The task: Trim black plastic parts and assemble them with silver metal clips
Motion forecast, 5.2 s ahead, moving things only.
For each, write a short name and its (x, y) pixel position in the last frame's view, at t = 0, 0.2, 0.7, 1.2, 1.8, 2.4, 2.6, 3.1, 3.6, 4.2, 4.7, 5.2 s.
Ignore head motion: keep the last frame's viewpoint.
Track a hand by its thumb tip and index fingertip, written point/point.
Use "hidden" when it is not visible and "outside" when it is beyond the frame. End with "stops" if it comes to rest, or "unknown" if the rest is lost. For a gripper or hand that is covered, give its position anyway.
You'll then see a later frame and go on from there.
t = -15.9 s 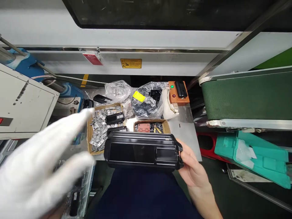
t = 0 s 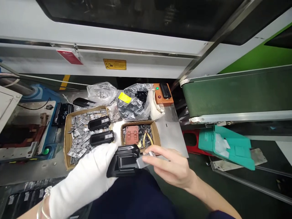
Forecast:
black plastic housing: (120, 162) (129, 158) (131, 149) (130, 142) (122, 128) (119, 134) (113, 129) (106, 133) (104, 153) (116, 173) (132, 200) (124, 176)
silver metal clip: (144, 161) (157, 154) (141, 146) (138, 142) (130, 132) (133, 140) (126, 135) (118, 136) (118, 162) (122, 178) (145, 215) (131, 209)
left hand: (119, 165)/(125, 147) (127, 164)/(131, 145) (128, 154)/(131, 136) (125, 146)/(129, 132) (115, 130)/(120, 118) (116, 136)/(107, 120) (107, 136)/(105, 118) (103, 136)/(93, 120) (117, 161)/(96, 138) (117, 177)/(112, 161) (134, 216)/(128, 195) (113, 203)/(120, 197)
right hand: (155, 157)/(142, 158) (168, 151)/(156, 151) (152, 149)/(140, 143) (142, 141)/(139, 146) (133, 130)/(132, 134) (133, 137)/(133, 132) (126, 135)/(127, 137) (121, 143)/(120, 136) (121, 165)/(112, 155) (126, 177)/(120, 166) (148, 209)/(149, 207) (141, 189)/(140, 196)

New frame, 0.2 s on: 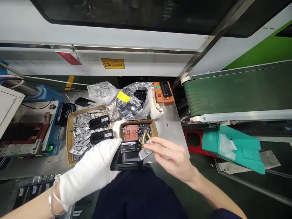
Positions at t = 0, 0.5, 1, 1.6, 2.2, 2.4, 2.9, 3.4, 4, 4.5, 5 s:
black plastic housing: (121, 156) (125, 147) (124, 140) (116, 126) (108, 131) (105, 127) (95, 131) (89, 151) (97, 170) (108, 198) (102, 173)
silver metal clip: (146, 153) (133, 144) (131, 141) (124, 131) (121, 138) (118, 133) (106, 133) (102, 159) (103, 175) (120, 213) (105, 206)
left hand: (119, 162)/(124, 143) (122, 152)/(125, 134) (120, 144)/(123, 130) (110, 128)/(115, 117) (109, 134)/(96, 118) (100, 135)/(96, 117) (95, 134)/(81, 118) (105, 158)/(79, 135) (96, 174)/(95, 158) (107, 213)/(104, 192) (89, 199)/(93, 193)
right hand: (157, 150)/(144, 149) (144, 148)/(131, 142) (135, 140)/(133, 144) (127, 129)/(126, 133) (121, 135)/(121, 130) (117, 133)/(118, 135) (108, 141)/(108, 134) (104, 162)/(98, 153) (106, 174)/(102, 163) (124, 207)/(127, 205) (117, 187)/(118, 194)

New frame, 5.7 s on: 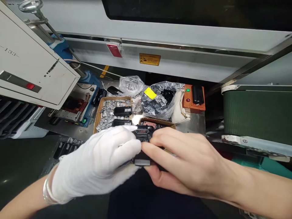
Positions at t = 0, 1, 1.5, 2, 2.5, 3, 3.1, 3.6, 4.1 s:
black plastic housing: (141, 145) (141, 142) (140, 153) (140, 158) (135, 141) (140, 139) (141, 139) (142, 143) (141, 141)
silver metal clip: (142, 162) hidden hidden (157, 166) (147, 147) (146, 150) (147, 149) (144, 152) (143, 152)
left hand: (132, 159)/(140, 152) (138, 163)/(135, 136) (131, 175)/(124, 153) (128, 162)/(131, 144) (134, 145)/(139, 134) (142, 146)/(139, 129) (141, 147)/(142, 133) (137, 146)/(136, 147) (133, 146)/(133, 151)

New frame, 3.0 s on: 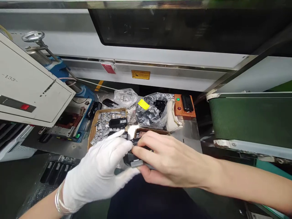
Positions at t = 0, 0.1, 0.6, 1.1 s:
left hand: (132, 160)/(129, 144) (132, 161)/(132, 147) (128, 160)/(128, 161) (124, 160)/(124, 166)

